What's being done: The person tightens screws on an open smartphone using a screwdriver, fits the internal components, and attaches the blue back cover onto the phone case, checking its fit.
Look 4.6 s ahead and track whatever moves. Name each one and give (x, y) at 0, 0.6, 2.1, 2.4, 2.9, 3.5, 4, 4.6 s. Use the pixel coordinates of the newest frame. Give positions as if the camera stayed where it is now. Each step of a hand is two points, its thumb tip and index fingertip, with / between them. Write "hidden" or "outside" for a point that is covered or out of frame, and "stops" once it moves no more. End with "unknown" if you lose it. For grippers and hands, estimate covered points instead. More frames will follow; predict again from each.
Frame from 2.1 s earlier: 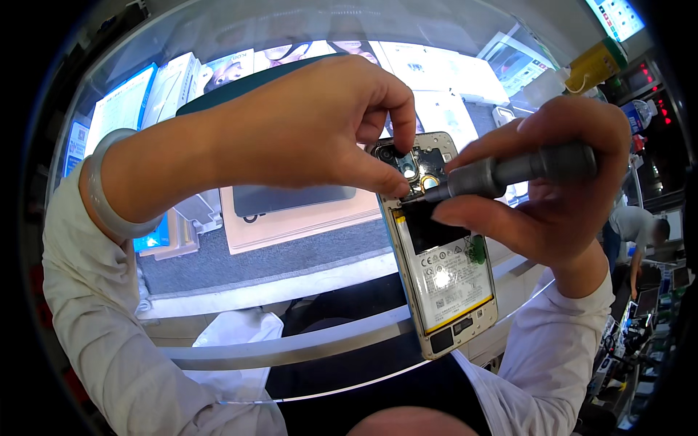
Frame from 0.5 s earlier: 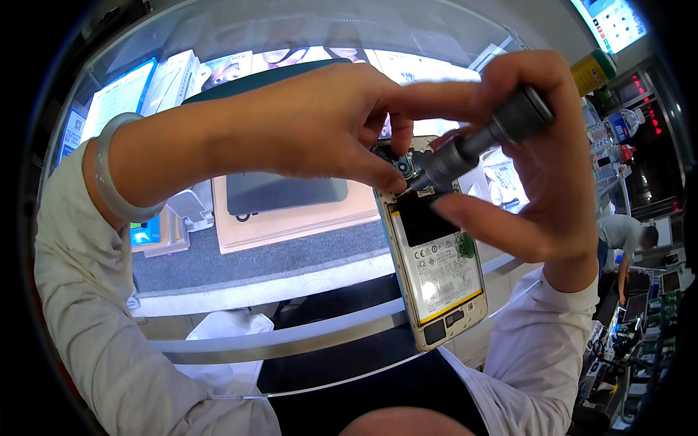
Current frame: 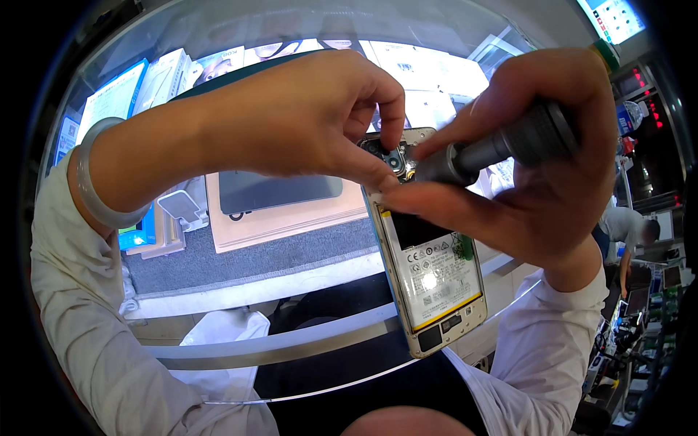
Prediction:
gray precision screwdriver: (480, 155) (486, 142) (556, 54) (471, 32) (547, 88) (563, 112) (569, 118) (559, 119)
left hand: (385, 181)/(379, 149) (393, 183)/(386, 151) (387, 187)/(380, 154) (386, 190)/(376, 153) (412, 148)/(415, 105) (413, 172)/(424, 142) (408, 169)/(417, 148) (408, 175)/(408, 156)
right hand: (432, 224)/(497, 98) (425, 197)/(492, 75) (530, 46)/(552, 20) (461, 34)/(484, 19) (551, 101)/(585, 33) (571, 134)/(610, 54) (569, 146)/(617, 59) (551, 144)/(607, 58)

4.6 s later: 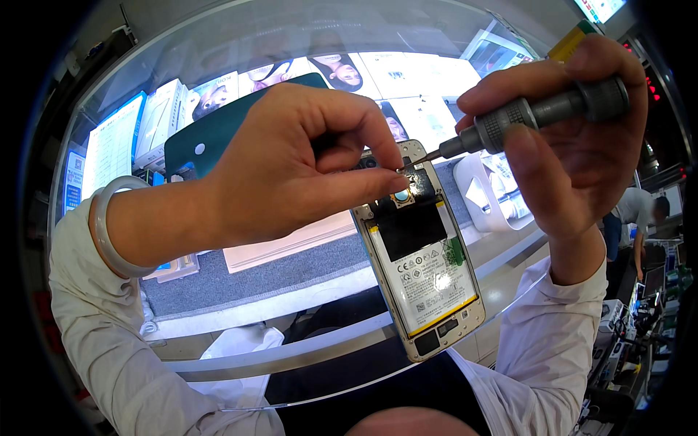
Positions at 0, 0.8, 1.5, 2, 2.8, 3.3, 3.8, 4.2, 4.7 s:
gray precision screwdriver: (521, 120) (504, 148) (474, 156) (470, 150) (466, 143) (472, 148) (473, 143) (477, 158) (548, 65)
left hand: (388, 192)/(385, 174) (373, 208)/(383, 186) (341, 215)/(371, 207) (341, 217)/(381, 209) (332, 212)/(378, 204) (336, 220)/(373, 210) (333, 216)/(367, 207) (327, 218)/(361, 211) (339, 218)/(383, 205)
right hand: (518, 146)/(568, 42) (458, 160)/(501, 61) (442, 182)/(470, 107) (414, 229)/(469, 110) (421, 220)/(471, 106) (429, 191)/(479, 94) (420, 191)/(469, 91) (426, 198)/(470, 110) (531, 50)/(559, 24)

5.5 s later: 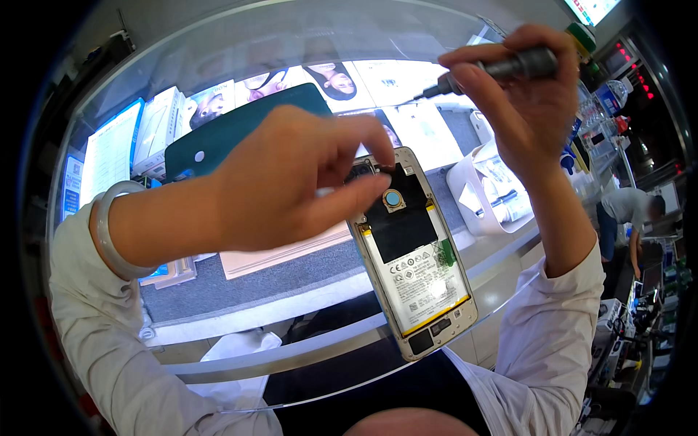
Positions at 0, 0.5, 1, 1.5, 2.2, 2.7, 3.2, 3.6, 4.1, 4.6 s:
gray precision screwdriver: (489, 74) (498, 110) (499, 114) (499, 130) (482, 146) (473, 150) (467, 154) (466, 144) (475, 155) (475, 152)
left hand: (368, 192)/(380, 166) (380, 172)/(383, 152) (379, 174)/(379, 160) (379, 176)/(373, 167) (363, 254)/(394, 198) (364, 258)/(393, 197) (367, 262)/(381, 200) (360, 258)/(387, 194) stops
right hand: (468, 80)/(507, 38) (491, 124)/(534, 53) (488, 129)/(537, 58) (465, 166)/(534, 72) (444, 177)/(478, 87) (430, 191)/(463, 96) (424, 218)/(456, 101) (421, 196)/(460, 88) (433, 215)/(476, 117) (434, 218)/(472, 110)

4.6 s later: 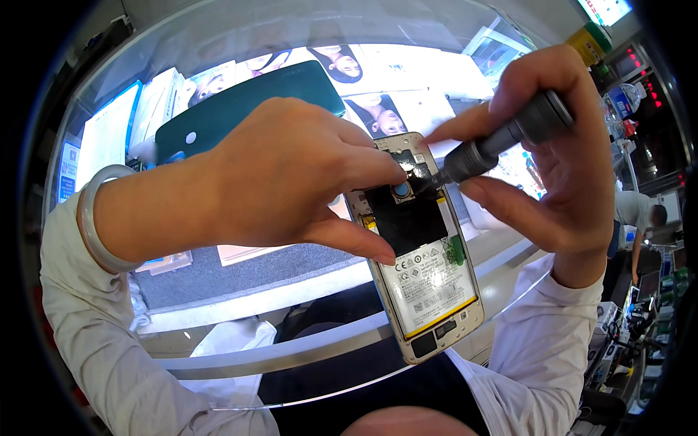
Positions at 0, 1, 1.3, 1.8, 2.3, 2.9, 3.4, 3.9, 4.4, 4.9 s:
gray precision screwdriver: (496, 144) (493, 136) (497, 144) (538, 55) (490, 50) (534, 103) (532, 112) (519, 117) (536, 118) (535, 134)
left hand: (363, 258)/(392, 182) (365, 256)/(388, 181) (372, 263)/(374, 187) (361, 262)/(399, 181) (377, 239)/(411, 169) (381, 155)/(379, 135) (383, 168)/(378, 145) (378, 174)/(374, 155) (382, 178)/(372, 157) (383, 176)/(371, 156)
right hand: (445, 213)/(498, 97) (447, 184)/(490, 92) (424, 185)/(496, 109) (512, 75)/(539, 22) (478, 56)/(508, 25) (516, 132)/(575, 53) (506, 141)/(564, 55) (473, 161)/(543, 61) (468, 159)/(554, 59) (486, 170)/(571, 75)

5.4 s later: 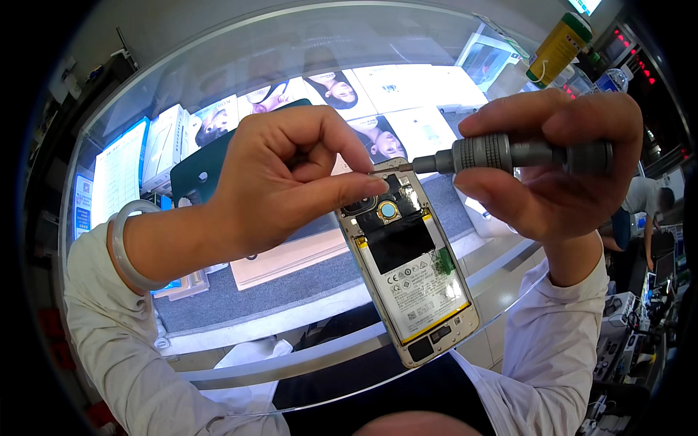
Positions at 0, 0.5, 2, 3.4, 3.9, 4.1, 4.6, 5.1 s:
gray precision screwdriver: (504, 155) (502, 155) (514, 140) (488, 148) (476, 151) (481, 151) stops
left hand: (369, 195)/(358, 171) (370, 196)/(357, 173) (365, 283)/(405, 188) (363, 319)/(415, 209) (356, 313)/(405, 206) (359, 314)/(407, 208) stops
right hand: (472, 183)/(553, 102) (471, 185)/(555, 107) (490, 160)/(518, 105) (479, 177)/(489, 113) (427, 177)/(466, 118) (436, 182)/(477, 123) (456, 187)/(479, 123) (447, 178)/(479, 131)

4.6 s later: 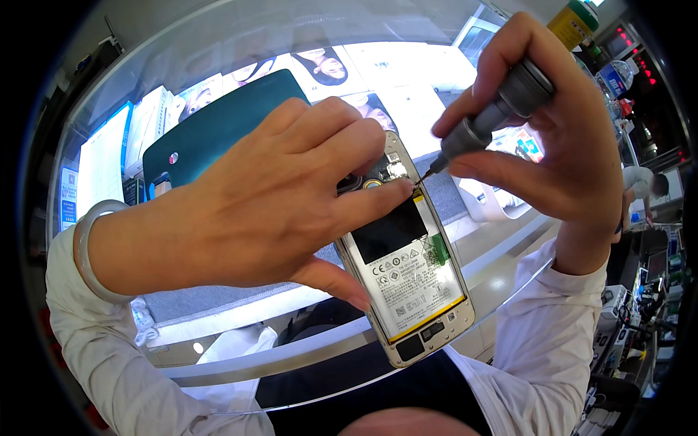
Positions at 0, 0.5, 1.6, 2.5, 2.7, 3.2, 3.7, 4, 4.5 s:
gray precision screwdriver: (486, 121) (487, 125) (469, 107) (496, 172) (505, 176) stops
open smartphone: (395, 251) (395, 251) (395, 251) (395, 251) (399, 253) (379, 304) stops
blue phone back cover: (220, 128) (220, 128) (220, 128) (220, 128) (217, 136) (158, 126) (477, 326) (473, 288) (368, 380)
left hand: (349, 307)/(399, 186) (346, 303)/(397, 186) (339, 285)/(394, 181) (215, 157)/(198, 86) (198, 156)/(183, 98) (139, 101)/(161, 20) (425, 237)/(406, 145) (367, 60)/(336, 80) (346, 120)/(316, 111)
right hand: (454, 166)/(482, 92) (442, 156)/(482, 102) (404, 113)/(482, 76) (480, 187)/(501, 171) (401, 333)/(423, 256) (386, 369)/(407, 327) (487, 310)/(529, 315) (494, 306)/(511, 303) (398, 362)/(396, 355)

